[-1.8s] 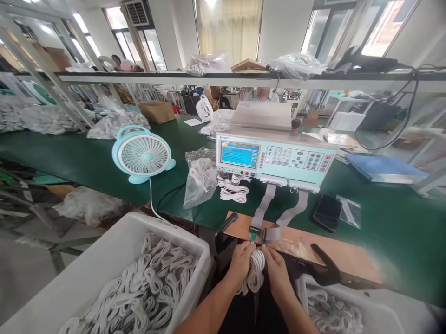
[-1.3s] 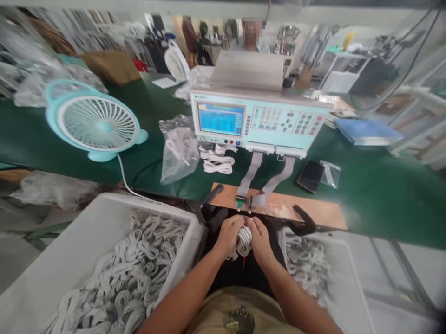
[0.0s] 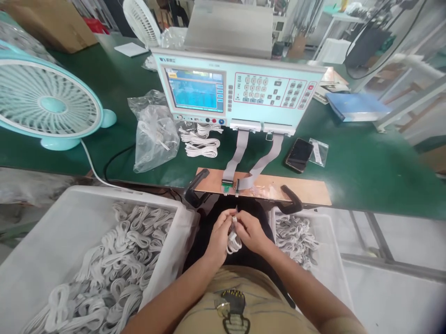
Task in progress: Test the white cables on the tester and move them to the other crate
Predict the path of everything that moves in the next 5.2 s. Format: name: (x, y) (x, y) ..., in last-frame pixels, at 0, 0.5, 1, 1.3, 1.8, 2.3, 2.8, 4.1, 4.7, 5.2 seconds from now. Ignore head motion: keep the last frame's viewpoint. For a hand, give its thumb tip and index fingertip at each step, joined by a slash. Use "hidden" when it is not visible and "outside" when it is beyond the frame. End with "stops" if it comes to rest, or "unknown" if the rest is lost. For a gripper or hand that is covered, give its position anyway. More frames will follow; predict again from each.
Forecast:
coiled white cable: (233, 239) (236, 222) (235, 216) (234, 216) (234, 216) (234, 215) (235, 215) hidden (233, 215) (233, 217)
coiled white cable: hidden hidden hidden hidden hidden hidden hidden hidden (131, 234) (223, 223)
coiled white cable: hidden hidden hidden hidden hidden hidden hidden hidden (125, 251) (210, 233)
left hand: (234, 218)/(235, 211) (232, 219)/(239, 217) (226, 203)/(229, 209) (226, 200)/(225, 209) (226, 200)/(223, 210) (226, 199)/(227, 207) (226, 198)/(229, 205) (159, 222)/(157, 229) (129, 226)/(119, 222) (230, 196)/(231, 202)
right hand: (237, 222)/(233, 224) (238, 202)/(235, 205) (237, 198)/(235, 203) stops

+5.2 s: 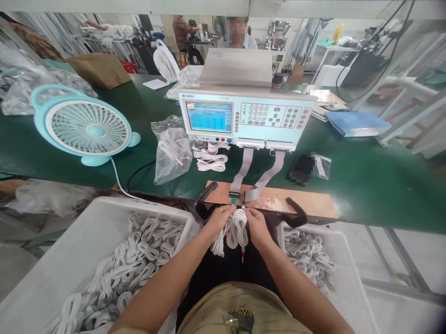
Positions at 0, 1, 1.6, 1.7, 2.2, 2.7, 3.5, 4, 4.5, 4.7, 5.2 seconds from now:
coiled white cable: (231, 234) (263, 245) (260, 259) (255, 265) (257, 262) (243, 229) (242, 227) (241, 226) (239, 226) (239, 226) (262, 249)
coiled white cable: (219, 243) (244, 252) (231, 241) (229, 240) (219, 232) (228, 244) (224, 236) (228, 238) (226, 238) (227, 238) (236, 245)
left hand: (237, 207)/(238, 213) (255, 256)/(256, 255) (254, 253)/(264, 250) (254, 257)/(263, 256) (246, 253)/(254, 252) (237, 217)/(236, 218) (235, 210)/(234, 219) (234, 208)/(235, 218) (236, 203)/(237, 215) (236, 203)/(236, 215) (239, 214)/(244, 221)
right hand: (243, 209)/(242, 215) (269, 247)/(267, 234) (258, 266)/(257, 242) (259, 272)/(257, 242) (254, 250)/(249, 255) (244, 215)/(245, 220) (243, 210)/(243, 216) (242, 209)/(238, 211) (242, 208)/(238, 209) (242, 208)/(238, 210) (258, 228)/(262, 237)

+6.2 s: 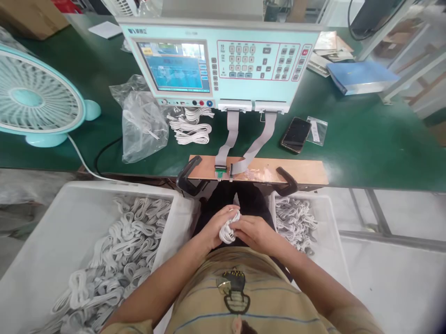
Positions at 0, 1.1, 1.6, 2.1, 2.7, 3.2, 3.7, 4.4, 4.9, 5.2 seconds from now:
coiled white cable: (229, 229) (227, 199) (229, 200) (228, 199) (230, 199) (228, 199) (227, 200) (228, 211) hidden hidden
coiled white cable: hidden hidden hidden hidden hidden hidden (97, 242) (222, 185) (237, 212) (240, 218)
coiled white cable: hidden hidden hidden hidden hidden hidden (74, 246) (210, 185) (224, 209) (226, 219)
left hand: (238, 210)/(239, 209) (221, 192)/(225, 189) (219, 187)/(221, 193) (218, 183)/(220, 193) (164, 197)/(172, 195) (159, 253)/(157, 240) (96, 243)/(89, 243) (215, 199)/(218, 186) (233, 225)/(231, 210) (236, 238)/(232, 220)
right hand: (237, 234)/(230, 230) (231, 186)/(230, 190) (230, 184)/(229, 188) (230, 185)/(229, 189) (228, 186)/(230, 183) unknown

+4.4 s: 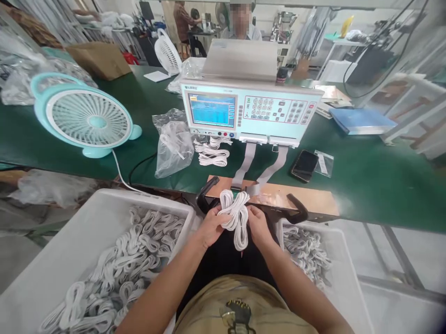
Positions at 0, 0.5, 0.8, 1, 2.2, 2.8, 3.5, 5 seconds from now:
coiled white cable: (238, 206) (249, 234) (252, 240) (248, 245) (242, 222) (240, 222) stops
coiled white cable: (226, 204) (236, 230) (238, 240) (223, 237) (221, 213) (221, 208) (221, 205) (222, 201)
left hand: (231, 218)/(233, 207) (245, 247)/(243, 231) (247, 262)/(243, 242) (239, 251)/(233, 240) (233, 211)/(232, 212) (234, 208)/(230, 208) (235, 205)/(231, 206) (236, 202)/(233, 204)
right hand: (242, 208)/(242, 216) (276, 241)/(271, 240) (256, 238)/(255, 241) (256, 235)/(255, 239) (243, 207)/(240, 210) (242, 203)/(240, 209) (243, 204)/(240, 210) (243, 202)/(236, 203)

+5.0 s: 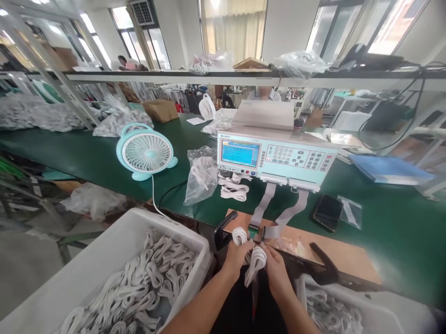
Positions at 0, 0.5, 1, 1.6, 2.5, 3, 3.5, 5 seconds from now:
coiled white cable: (240, 239) (241, 243) (258, 272) (276, 298) (274, 315) (285, 313) outside (269, 293)
left hand: (254, 243)/(251, 245) (255, 245)/(253, 245) (267, 269)/(267, 273) (279, 290)/(288, 312) (284, 316)/(283, 315) unknown
right hand: (262, 244)/(254, 244) (262, 244)/(256, 248) (312, 301)/(316, 312) outside/(271, 329) outside outside outside (269, 283)/(265, 273)

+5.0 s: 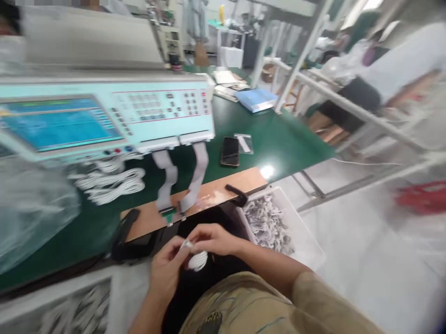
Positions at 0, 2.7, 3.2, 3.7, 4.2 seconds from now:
coiled white cable: (197, 259) hidden (181, 244) (182, 243) (188, 246)
bunch of coiled white cables: hidden hidden hidden outside (185, 266)
left hand: (192, 247)/(190, 249) outside unknown

